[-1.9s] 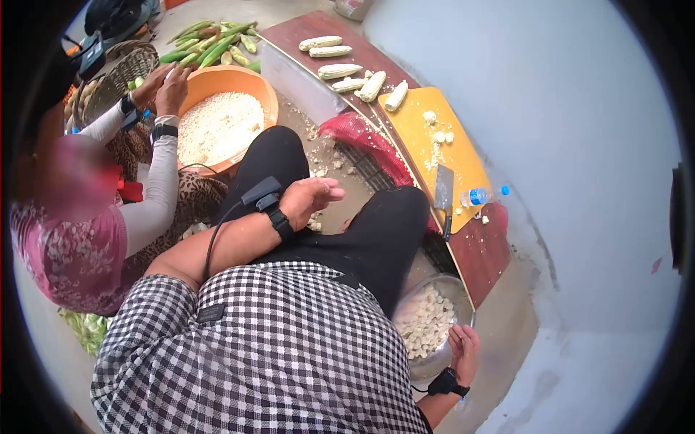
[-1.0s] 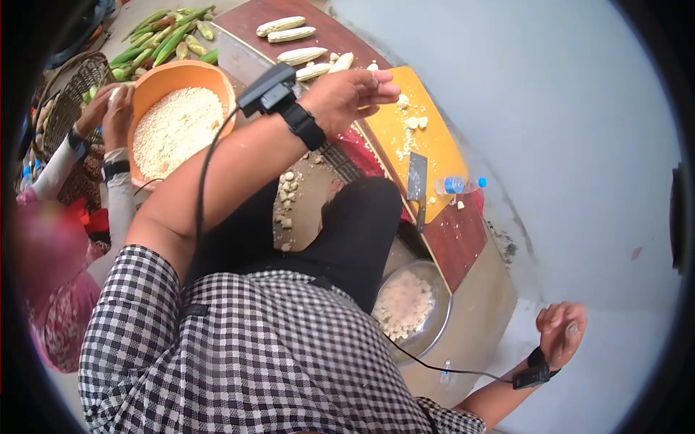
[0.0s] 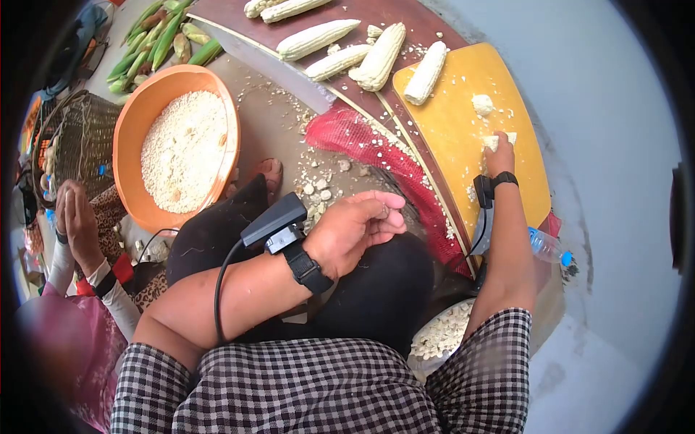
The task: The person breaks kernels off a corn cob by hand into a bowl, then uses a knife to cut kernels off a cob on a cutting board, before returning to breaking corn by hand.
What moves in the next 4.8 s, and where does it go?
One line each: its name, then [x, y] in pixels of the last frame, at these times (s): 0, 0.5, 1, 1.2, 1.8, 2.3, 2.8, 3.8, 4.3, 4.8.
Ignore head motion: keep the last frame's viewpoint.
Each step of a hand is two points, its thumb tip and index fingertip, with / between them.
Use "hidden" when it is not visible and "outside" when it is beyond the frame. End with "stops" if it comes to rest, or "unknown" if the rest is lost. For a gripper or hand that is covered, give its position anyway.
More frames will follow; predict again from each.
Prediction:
short white corn cob piece: [491, 142] [489, 270] [392, 287] [386, 194] [372, 185] [352, 174] [360, 195] [348, 172] [348, 170] [359, 176]
left hand: [383, 205]/[396, 203] [447, 276]/[464, 203] [366, 281]/[425, 185] [360, 200]/[403, 146] [343, 158]/[381, 161] [324, 134]/[359, 149] [339, 159]/[370, 164] [318, 131]/[360, 146] [317, 130]/[359, 147] [329, 130]/[376, 151]
right hand: [487, 148]/[498, 131] [510, 266]/[499, 226] [464, 269]/[425, 206] [440, 196]/[395, 159] [406, 176]/[392, 171] [385, 170]/[370, 168] [392, 181]/[370, 177] [380, 167]/[368, 161] [377, 164]/[363, 157] [392, 162]/[373, 157]

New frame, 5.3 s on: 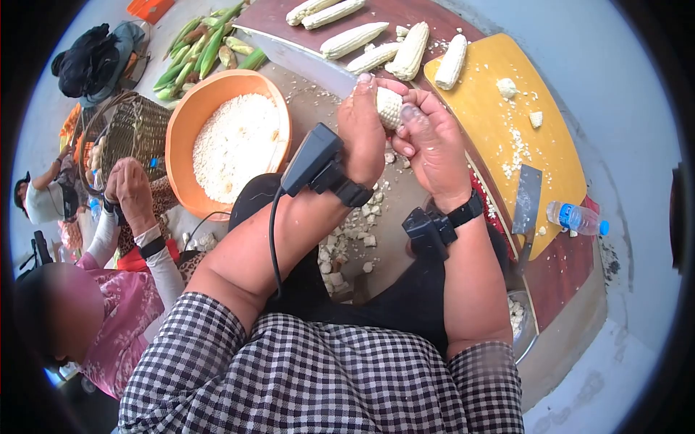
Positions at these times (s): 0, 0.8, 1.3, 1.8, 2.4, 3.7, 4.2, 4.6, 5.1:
short white corn cob piece: [389, 107] [386, 107] [398, 104] [394, 108] [396, 114] [402, 108] [406, 110] stops
left hand: [365, 79]/[398, 91] [364, 80]/[395, 92] [375, 74]/[402, 84] [373, 72]/[404, 93] [375, 79]/[402, 100] [387, 78]/[410, 102] [392, 81]/[413, 99] stops
right hand: [412, 107]/[406, 101] [413, 106]/[402, 99] [421, 106]/[413, 100] [415, 109]/[409, 108] [407, 122]/[407, 113] [420, 108]/[418, 106] [422, 110]/[418, 108] [420, 111]/[418, 110] [424, 105]/[420, 109]

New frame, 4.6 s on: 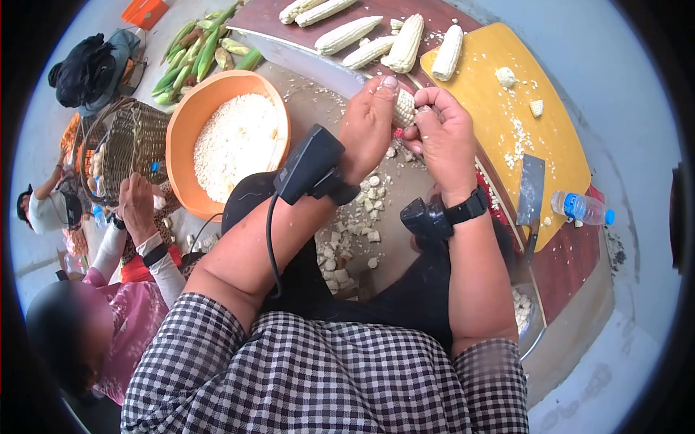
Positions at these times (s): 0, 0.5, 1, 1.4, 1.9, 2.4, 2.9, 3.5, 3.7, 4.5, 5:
short white corn cob piece: [403, 109] [403, 109] [405, 112] [406, 113] [397, 109] [395, 105] [389, 109] [399, 112] [400, 116] [397, 119] [389, 120]
left hand: [388, 79]/[405, 97] [389, 80]/[407, 95] [390, 85]/[414, 97] [392, 85]/[415, 98] [377, 82]/[412, 91] [371, 76]/[408, 95] [373, 81]/[401, 99] [383, 84]/[407, 104] [391, 82]/[400, 116] [383, 82]/[389, 122] [376, 80]/[384, 120]
right hand: [417, 106]/[414, 105] [420, 100]/[416, 104] [420, 110]/[418, 106] [423, 108]/[414, 102] [423, 106]/[418, 104] [424, 109]/[418, 102] [409, 122]/[409, 105] [423, 115]/[414, 112] [420, 118]/[413, 119] [416, 119]/[409, 118] [403, 127]/[401, 121]

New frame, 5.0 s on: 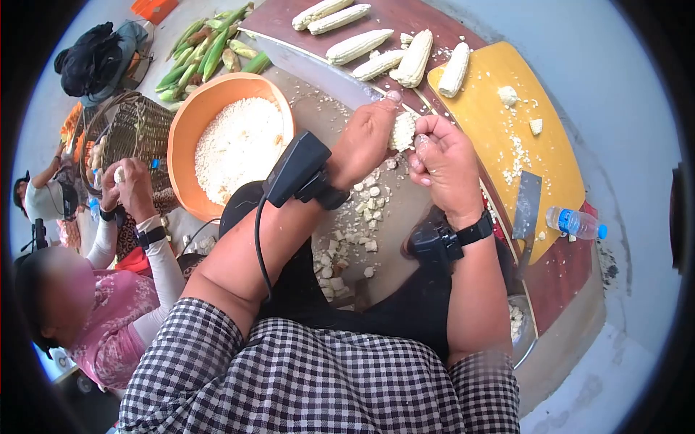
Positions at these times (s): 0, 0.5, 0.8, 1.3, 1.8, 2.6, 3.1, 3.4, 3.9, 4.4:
short white corn cob piece: [403, 131] [391, 118] [390, 120] [390, 123] [383, 116] [393, 126] [391, 122] [394, 124] [391, 121] [405, 116]
left hand: [394, 92]/[398, 131] [378, 88]/[399, 104] [378, 90]/[396, 105] [379, 95]/[404, 112] [372, 92]/[394, 104] [377, 95]/[397, 113] [377, 92]/[398, 110] [380, 96]/[400, 113] [374, 90]/[399, 106] [395, 90]/[413, 113]
right hand: [416, 139]/[414, 133] [411, 134]/[406, 124] [405, 133]/[405, 124] [413, 126]/[410, 123] [408, 113]/[404, 118] [403, 131]/[401, 127] [404, 119]/[403, 124] [403, 130]/[402, 127] [409, 115]/[403, 116] [429, 109]/[420, 110]

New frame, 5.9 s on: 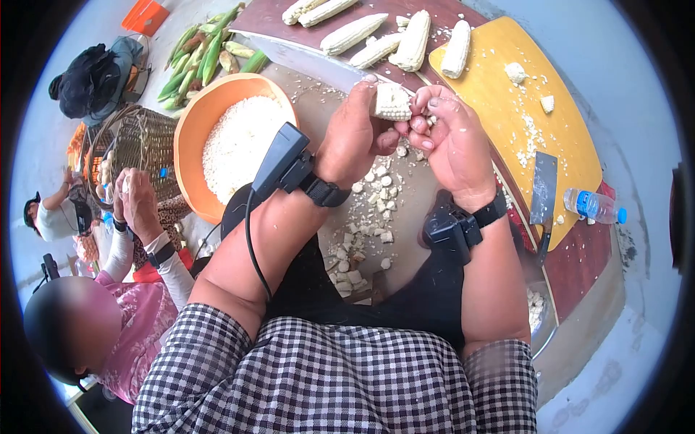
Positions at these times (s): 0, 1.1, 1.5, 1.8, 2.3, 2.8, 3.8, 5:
short white corn cob piece: [392, 103] [379, 121] [378, 125] [375, 126] [369, 128] [369, 129] [357, 122] [379, 107]
left hand: [368, 80]/[403, 97] [360, 80]/[382, 102] [360, 82]/[381, 104] [358, 86]/[376, 101] [350, 89]/[373, 105] [352, 95]/[371, 105] [341, 89]/[360, 101] [358, 88]/[388, 92]
right hand: [428, 103]/[423, 102] [388, 119]/[386, 123] [387, 124]/[384, 126] [386, 124]/[380, 126] [378, 131]/[377, 130] [377, 133]/[376, 132] [371, 123]/[364, 118] [399, 104]/[394, 100]

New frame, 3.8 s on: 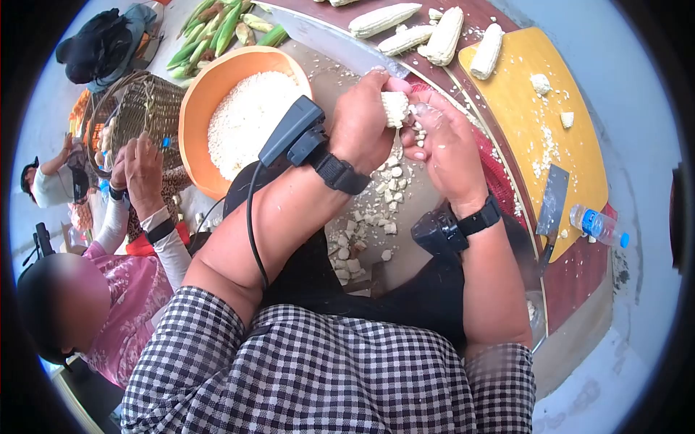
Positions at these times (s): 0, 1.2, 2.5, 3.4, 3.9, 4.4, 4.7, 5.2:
short white corn cob piece: [394, 109] [421, 97] [437, 91] [420, 76] [443, 105] [440, 101] [441, 105] [441, 106]
left hand: [380, 71]/[399, 87] [401, 73]/[428, 83] [420, 81]/[441, 82] [420, 76]/[432, 69] [443, 114]/[446, 85] [435, 100]/[450, 88] [435, 104]/[454, 92] [433, 102]/[453, 94]
right hand: [411, 112]/[402, 106] [445, 97]/[437, 92] [469, 101]/[457, 94] [484, 115]/[475, 113] [481, 101]/[467, 100] [477, 104]/[462, 98] stops

